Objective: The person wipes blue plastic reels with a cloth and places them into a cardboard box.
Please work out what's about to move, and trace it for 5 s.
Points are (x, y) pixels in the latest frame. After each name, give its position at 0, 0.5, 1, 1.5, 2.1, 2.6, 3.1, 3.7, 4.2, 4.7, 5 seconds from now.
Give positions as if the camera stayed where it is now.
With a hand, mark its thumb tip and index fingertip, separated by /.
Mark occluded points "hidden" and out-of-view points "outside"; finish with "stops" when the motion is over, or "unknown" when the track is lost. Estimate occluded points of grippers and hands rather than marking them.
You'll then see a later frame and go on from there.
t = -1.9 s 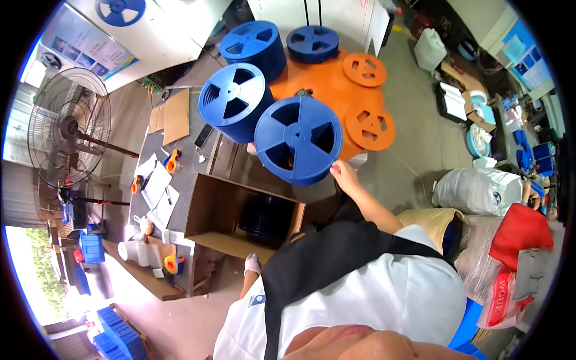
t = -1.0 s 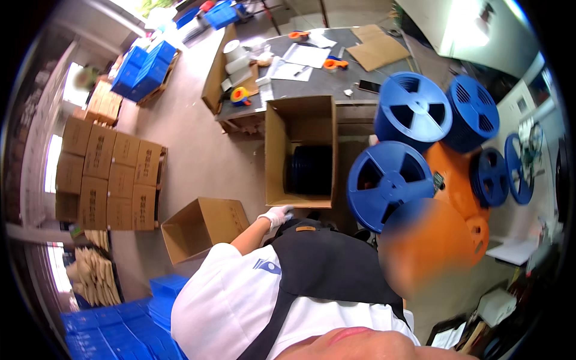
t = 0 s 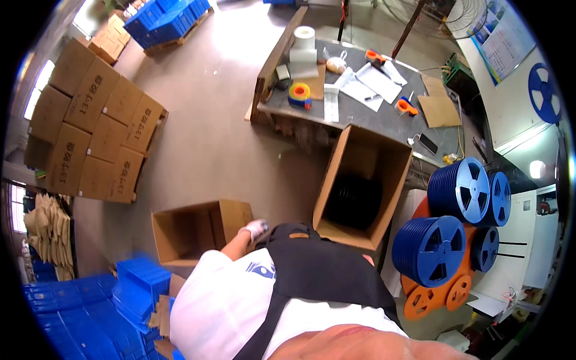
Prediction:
brown cloth: hidden hidden hidden hidden hidden hidden hidden hidden (458, 261) (445, 251) (426, 273)
left hand: (267, 228)/(266, 224) (262, 221)/(260, 217) (267, 202)/(266, 199) (292, 199)/(292, 199) (328, 242)/(326, 236) (338, 252)/(336, 244) (324, 224)/(324, 219) (335, 237)/(331, 229) unknown
right hand: (358, 257)/(359, 255) (356, 260)/(356, 259) (351, 260)/(351, 262) (343, 284)/(343, 284) (371, 304)/(368, 302) (375, 298)/(375, 296) (415, 256)/(426, 251) (440, 280)/(442, 282) (454, 259)/(457, 262) (430, 262)/(428, 261) (433, 282)/(430, 282)

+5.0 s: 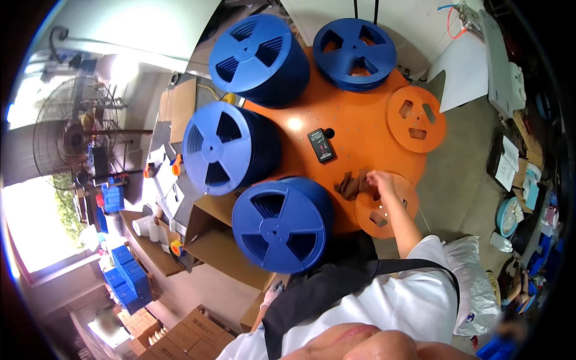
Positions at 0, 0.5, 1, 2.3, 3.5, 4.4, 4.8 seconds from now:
brown cloth: (352, 184) (304, 259) (229, 283) (254, 269) (273, 297) (286, 309) (285, 302)
blue plastic reel: (278, 229) (278, 229) (278, 229) (297, 206) (287, 285) (303, 284) (287, 295)
left hand: (282, 285)/(280, 280) (276, 274)/(288, 269) (233, 288)/(234, 281) (258, 281)/(246, 267) (285, 312)/(274, 300) (284, 313)/(282, 304) (282, 308)/(281, 302)
right hand: (374, 171)/(370, 177) (285, 285)/(277, 272) (264, 250)/(269, 236) (279, 245)/(281, 228) (317, 342)/(318, 331) (349, 330)/(345, 326) (326, 336)/(320, 329)

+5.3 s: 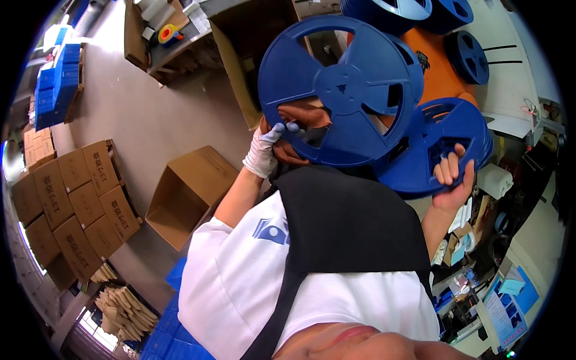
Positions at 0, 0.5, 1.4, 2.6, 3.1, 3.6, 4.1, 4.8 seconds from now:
brown cloth: (299, 121) (260, 100) (245, 99) (354, 48) (388, 129) (376, 112) (275, 70) (323, 99)
blue plastic reel: (338, 90) (294, 64) (265, 73) hidden hidden hidden hidden hidden
blue plastic reel: (430, 144) (402, 134) (408, 139) (379, 111) (373, 124) (373, 117) (373, 98) (373, 91)
left hand: (284, 126)/(286, 112) (247, 101)/(252, 93) (237, 98)/(236, 93) (340, 73)/(351, 44) (345, 145)/(367, 129) (340, 122)/(356, 105) (259, 52)/(263, 40) (304, 113)/(319, 104)
right hand: (472, 163)/(457, 145) (453, 155)/(441, 143) (450, 163)/(441, 151) (429, 194)/(417, 187) (422, 186)/(410, 183) (425, 171)/(413, 168) (433, 174)/(419, 169) (460, 104)/(423, 75)

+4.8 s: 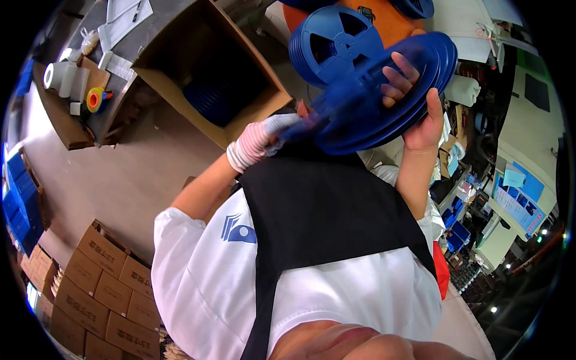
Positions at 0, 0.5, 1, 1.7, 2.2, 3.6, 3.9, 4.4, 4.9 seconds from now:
brown cloth: (301, 112) (260, 124) (251, 125) (237, 104) (237, 74) (308, 90) (295, 127) (253, 106) (235, 106)
blue plastic reel: (356, 94) (297, 63) (282, 70) (231, 78) hidden hidden hidden hidden hidden
blue plastic reel: hidden (394, 113) (386, 115) (383, 116) (387, 99) (357, 79) (364, 93) (278, 59) (248, 65)
blue plastic reel: hidden hidden hidden hidden hidden hidden hidden (395, 112) (388, 126)
left hand: (288, 133)/(299, 119) (235, 117)/(243, 104) (228, 120)/(236, 111) (228, 94)/(228, 94) (227, 69)/(230, 60) (292, 126)/(313, 108) (295, 133)/(307, 114) (226, 110)/(231, 101) (211, 114)/(212, 108)
right hand: (448, 97)/(401, 63) (434, 125)/(416, 107) (426, 122)/(411, 109) (416, 132)/(406, 120) (443, 166)/(433, 158) (452, 121)/(431, 117) (460, 80)/(407, 51) (450, 118)/(433, 110) (442, 132)/(425, 125)

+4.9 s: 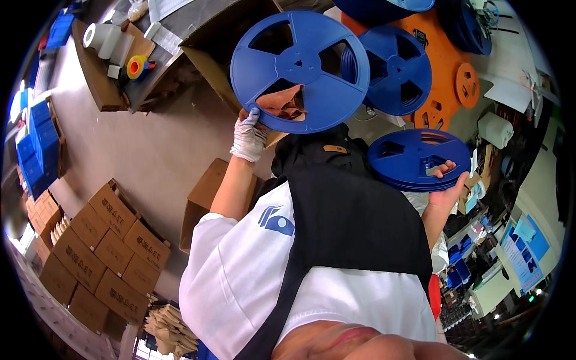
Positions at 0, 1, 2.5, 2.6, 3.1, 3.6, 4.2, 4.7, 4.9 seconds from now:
brown cloth: (280, 104) (275, 96) (344, 95) (341, 100) (305, 112) (281, 110) (278, 78) (288, 87) (293, 107)
blue plastic reel: (419, 155) (425, 151) (396, 95) (395, 90) (340, 65) (304, 67) (269, 65) (284, 66) hidden
blue plastic reel: hidden hidden hidden hidden (446, 127) (425, 153) (404, 173) (404, 183) (411, 182)
left hand: (254, 107)/(257, 101) (271, 92)/(275, 86) (331, 142)/(354, 125) (331, 139)/(355, 125) (282, 110)/(282, 93) (258, 114)/(264, 106) (263, 80)/(259, 76) (289, 77)/(288, 75) (285, 100)/(286, 96)
right hand: (467, 173)/(454, 163) (462, 191)/(450, 177) (469, 149)/(454, 139) (474, 141)/(458, 132) (476, 143)/(459, 133) (453, 166)/(444, 160) (429, 189)/(419, 185) (426, 204)/(415, 199) (436, 208)/(427, 202)

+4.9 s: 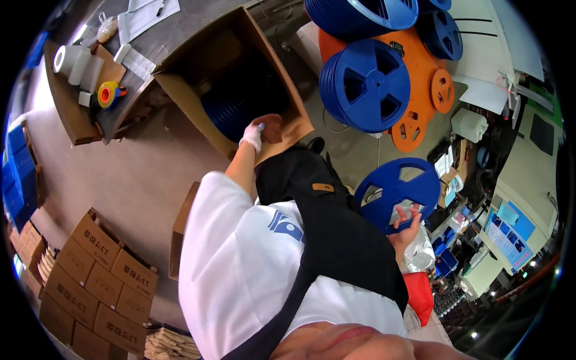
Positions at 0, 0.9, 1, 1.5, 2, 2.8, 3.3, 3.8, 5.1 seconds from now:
brown cloth: (269, 128) (329, 117) (348, 115) (273, 104) (340, 116) (299, 141) (257, 137) hidden (270, 120)
blue plastic reel: (396, 193) (339, 137) (337, 136) (360, 110) (259, 136) (264, 136) (283, 113) (234, 86) (250, 97)
left hand: (260, 121)/(261, 117) (340, 153)/(351, 128) (343, 157)/(355, 132) (287, 137)/(292, 116) (288, 126)/(317, 92) (262, 138)/(276, 131) (246, 131)/(244, 135) (254, 121)/(237, 122) (258, 115)/(242, 109)
right hand: (422, 214)/(413, 209) (407, 170)/(397, 176) (408, 170)/(397, 176) (439, 151)/(423, 154) (312, 255)/(287, 202) (313, 186)/(313, 164) (333, 121)/(321, 128) (277, 82)/(264, 99) (254, 101)/(247, 89)

